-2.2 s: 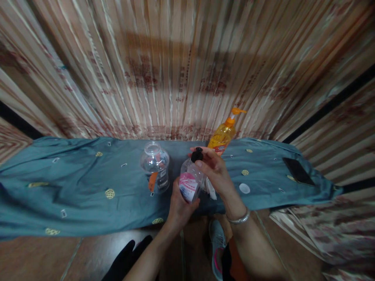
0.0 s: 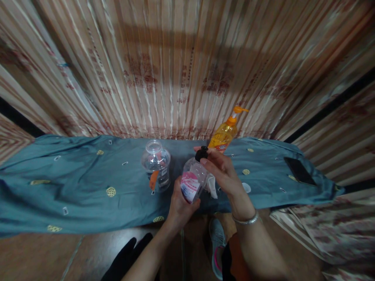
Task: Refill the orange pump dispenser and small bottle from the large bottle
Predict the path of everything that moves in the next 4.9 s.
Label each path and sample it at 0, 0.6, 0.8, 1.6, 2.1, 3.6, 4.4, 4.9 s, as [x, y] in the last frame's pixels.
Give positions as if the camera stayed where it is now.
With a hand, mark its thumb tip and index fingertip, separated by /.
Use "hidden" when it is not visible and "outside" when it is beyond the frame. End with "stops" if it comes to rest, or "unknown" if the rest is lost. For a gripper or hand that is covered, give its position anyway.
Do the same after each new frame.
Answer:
small clear bottle with pink label: [193, 178] [193, 178] [193, 178] [194, 178] [196, 179] [196, 169] [193, 161] [198, 160]
black bottle cap: [202, 155] [202, 154] [203, 154] [233, 169] [238, 174] stops
large clear bottle with orange strip: [156, 165] [156, 165] [156, 165] [156, 165] [156, 165] [156, 165] [161, 161] [163, 160]
left hand: [197, 198]/[185, 176] [197, 198]/[185, 177] [197, 198]/[184, 176] [198, 199]/[185, 178] [199, 199]/[186, 179] [180, 204]/[175, 191] unknown
right hand: [196, 160]/[197, 152] [196, 161]/[198, 148] [195, 160]/[198, 154] [233, 172]/[230, 168] [237, 176]/[234, 170] [186, 188]/[188, 180] [186, 180]/[190, 172] [190, 177]/[196, 172]

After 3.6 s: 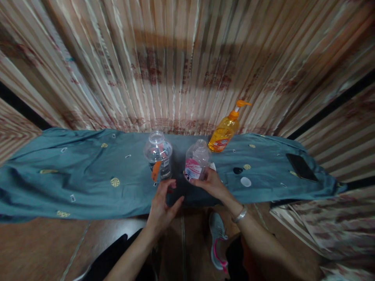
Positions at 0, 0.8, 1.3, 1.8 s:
small clear bottle with pink label: [197, 162] [195, 155] [199, 154] [203, 155]
large clear bottle with orange strip: [159, 157] [162, 154] [164, 153] [168, 150]
right hand: [187, 180]/[189, 173] [187, 172]/[191, 166] [191, 170]/[197, 166] [195, 168]/[200, 163]

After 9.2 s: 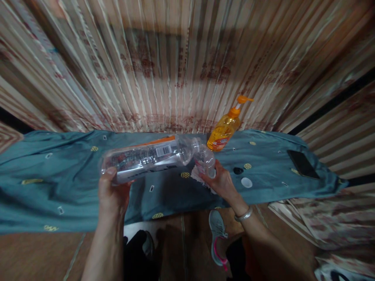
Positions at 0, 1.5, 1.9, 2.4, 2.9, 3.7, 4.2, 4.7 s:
left hand: [116, 165]/[118, 157] [115, 164]/[114, 156] [116, 164]/[114, 156] [119, 164]/[120, 155] [119, 165]/[119, 154] [120, 164]/[122, 154] [118, 162]/[115, 154] [121, 159]/[120, 148]

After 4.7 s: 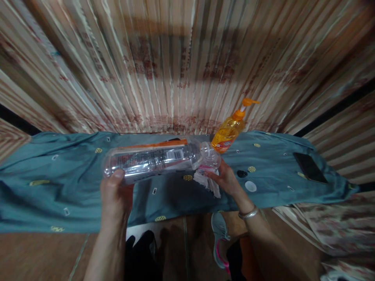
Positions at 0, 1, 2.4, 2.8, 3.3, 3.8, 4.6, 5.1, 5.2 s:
left hand: [124, 165]/[123, 153] [130, 162]/[127, 154] [131, 167]/[126, 155] [134, 166]/[125, 155] stops
right hand: [202, 171]/[205, 158] [203, 172]/[206, 161] [206, 171]/[210, 160] stops

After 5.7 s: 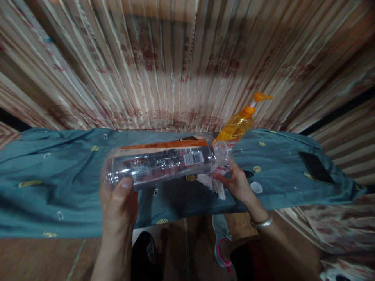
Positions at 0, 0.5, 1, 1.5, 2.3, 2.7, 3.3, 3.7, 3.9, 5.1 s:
left hand: [134, 172]/[125, 159] [134, 172]/[128, 160] [135, 172]/[124, 154] [137, 169]/[127, 153] [138, 170]/[128, 156] [139, 167]/[124, 147] [139, 168]/[125, 147] [138, 169]/[126, 149] [138, 168]/[126, 147] [137, 170]/[129, 154]

